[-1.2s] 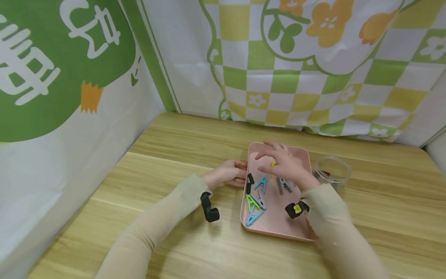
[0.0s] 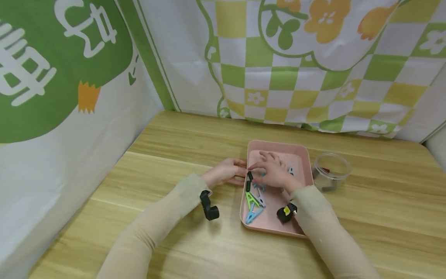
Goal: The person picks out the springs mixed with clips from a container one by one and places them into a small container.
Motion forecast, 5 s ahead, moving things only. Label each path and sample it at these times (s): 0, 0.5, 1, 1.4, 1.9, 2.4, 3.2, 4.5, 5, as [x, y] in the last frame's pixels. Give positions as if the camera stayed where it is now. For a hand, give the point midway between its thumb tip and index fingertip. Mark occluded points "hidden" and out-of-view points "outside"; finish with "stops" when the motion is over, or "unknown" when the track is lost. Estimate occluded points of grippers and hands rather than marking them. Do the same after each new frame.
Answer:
black coil spring: [250, 176] [250, 176] [251, 176] [249, 176] [251, 173] [251, 171] [255, 159] [268, 156] [279, 159]
right hand: [244, 175] [245, 175] [244, 175] [243, 174] [244, 173] [244, 173] [249, 159] [262, 157] [272, 160]

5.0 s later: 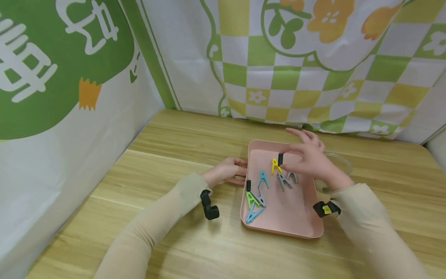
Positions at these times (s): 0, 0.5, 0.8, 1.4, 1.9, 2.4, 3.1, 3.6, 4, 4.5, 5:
black coil spring: [280, 159] [296, 161] [306, 162] [324, 162] [329, 163] [330, 163] hidden hidden hidden hidden hidden
right hand: [274, 160] [288, 162] [298, 163] [316, 164] [321, 165] [323, 164] [320, 163] [315, 162] [310, 160] [301, 160] [290, 158]

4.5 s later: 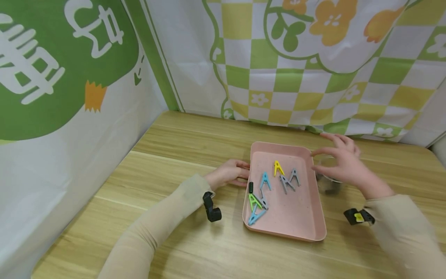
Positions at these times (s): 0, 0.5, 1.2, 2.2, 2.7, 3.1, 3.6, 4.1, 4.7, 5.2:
right hand: [304, 162] [292, 160] [266, 166] [248, 176] [247, 183] [247, 184] stops

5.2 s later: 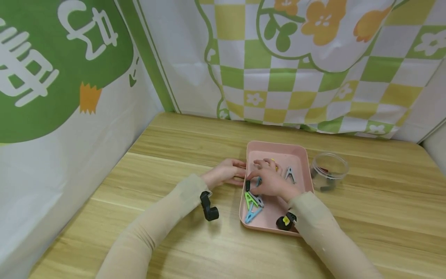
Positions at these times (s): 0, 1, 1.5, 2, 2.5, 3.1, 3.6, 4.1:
black coil spring: [247, 186] [251, 177] [254, 172] [257, 169] [261, 166] [272, 163] [296, 162] [319, 160]
right hand: [242, 185] [246, 176] [248, 172] [251, 170] [255, 167] [266, 165] [290, 164] [312, 162]

